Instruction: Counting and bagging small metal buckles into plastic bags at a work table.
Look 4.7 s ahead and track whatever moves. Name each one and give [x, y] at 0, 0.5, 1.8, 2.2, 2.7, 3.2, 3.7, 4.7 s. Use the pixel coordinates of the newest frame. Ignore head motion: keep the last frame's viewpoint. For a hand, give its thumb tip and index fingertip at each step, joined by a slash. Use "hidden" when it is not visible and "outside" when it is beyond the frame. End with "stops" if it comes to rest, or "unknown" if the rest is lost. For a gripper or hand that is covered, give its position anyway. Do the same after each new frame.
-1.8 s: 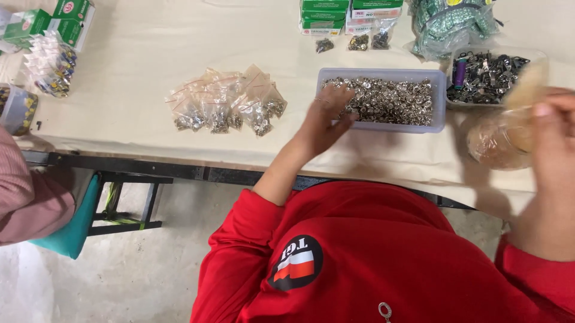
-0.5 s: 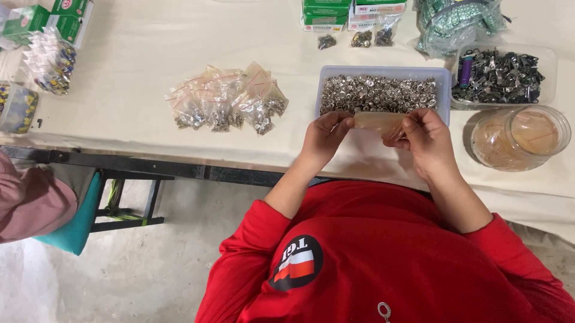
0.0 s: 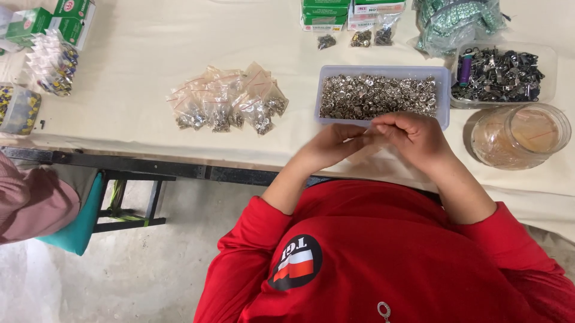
small clear zip bag: [372, 139] [370, 144] [351, 164] [352, 156] [355, 80] [359, 90] stops
left hand: [368, 136]/[373, 129] [366, 136]/[375, 130] [366, 158]/[374, 155] [359, 158]/[369, 150] [360, 86]/[355, 63] [365, 99]/[361, 76] [367, 101]/[363, 78] [369, 101]/[365, 78]
right hand: [383, 126]/[377, 119] [384, 133]/[382, 130] [363, 163]/[354, 156] [371, 144]/[361, 143] [380, 118]/[372, 104] [395, 96]/[391, 89] [378, 85]/[374, 78] [382, 83]/[378, 73]

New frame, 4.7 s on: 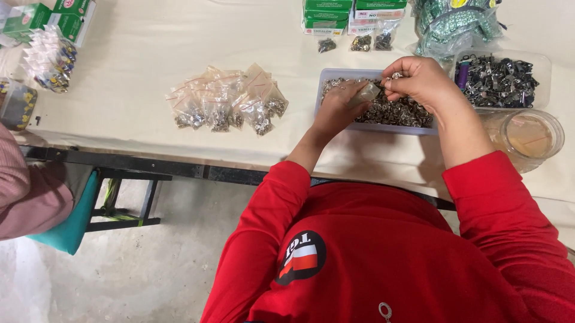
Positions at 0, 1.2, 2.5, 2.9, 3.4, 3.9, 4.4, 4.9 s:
right hand: [385, 87]/[381, 77] [384, 87]/[378, 80] [385, 82]/[373, 80] [402, 114]/[401, 105] [395, 94]/[391, 86] [386, 91]/[380, 85] [382, 88]/[376, 83] [393, 77]/[386, 74]

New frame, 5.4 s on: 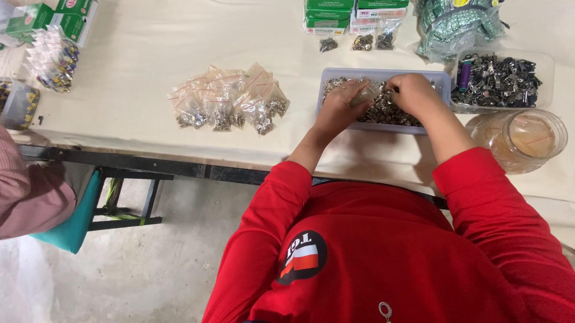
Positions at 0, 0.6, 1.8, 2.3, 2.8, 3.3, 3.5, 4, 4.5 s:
right hand: [391, 98]/[388, 92] [379, 90]/[374, 84] [383, 86]/[375, 81] [394, 105]/[390, 94] [396, 85]/[393, 82] [381, 88]/[376, 85] stops

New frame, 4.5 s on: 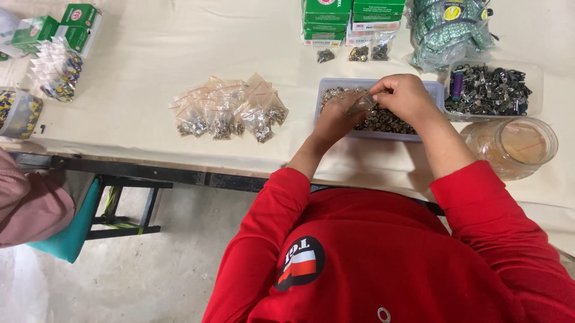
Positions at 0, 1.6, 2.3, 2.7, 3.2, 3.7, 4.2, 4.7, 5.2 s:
small clear zip bag: [361, 103] [352, 120] [225, 113] [239, 125] stops
small clear zip bag: hidden hidden hidden hidden hidden [469, 112] [382, 134] [378, 123] [363, 132]
left hand: [368, 113]/[368, 89] [346, 111]/[360, 104] [237, 131]/[238, 113] [235, 134]/[205, 116] [237, 124]/[201, 109] [359, 132]/[358, 98] [370, 138]/[373, 139] [363, 132]/[362, 133] [360, 128]/[360, 124]
right hand: [378, 96]/[372, 92] [365, 134]/[367, 128] [436, 144]/[432, 137] unknown

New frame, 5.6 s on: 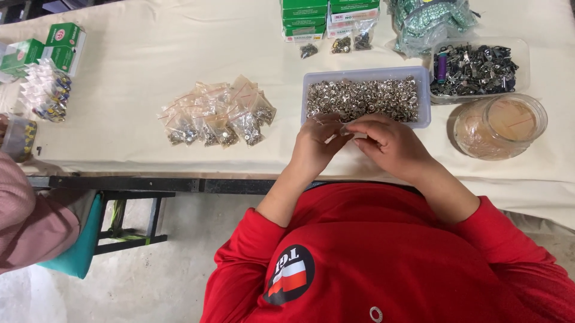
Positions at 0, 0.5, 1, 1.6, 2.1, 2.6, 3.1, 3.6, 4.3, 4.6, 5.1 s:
small clear zip bag: [341, 131] [347, 145] [354, 167] [333, 177] [313, 128] [322, 88] [333, 93] [337, 96] stops
left hand: [353, 132]/[348, 134] [349, 139]/[356, 139] [356, 157]/[364, 162] [340, 181]/[354, 162] [318, 132]/[322, 111] [332, 94]/[319, 71] [343, 101]/[331, 76] [350, 103]/[339, 79] [345, 105]/[338, 83] stops
right hand: [357, 140]/[349, 127] [359, 151]/[355, 145] [359, 171]/[353, 170] [347, 174]/[330, 169] [343, 96]/[334, 92] [349, 105]/[348, 99] [368, 111]/[360, 101] [374, 89]/[365, 82] [361, 89]/[356, 82] [380, 101]/[367, 99] [364, 87]/[360, 81]

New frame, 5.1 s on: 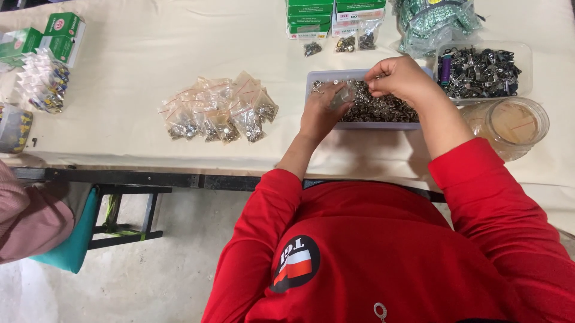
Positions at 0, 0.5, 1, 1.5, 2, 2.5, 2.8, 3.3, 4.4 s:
right hand: [370, 87]/[366, 80] [362, 82]/[359, 77] [362, 84]/[357, 74] [359, 85]/[353, 78] [363, 82]/[351, 78] [369, 103]/[366, 98] [369, 90]/[364, 84] [363, 87]/[357, 83] [361, 85]/[352, 83]

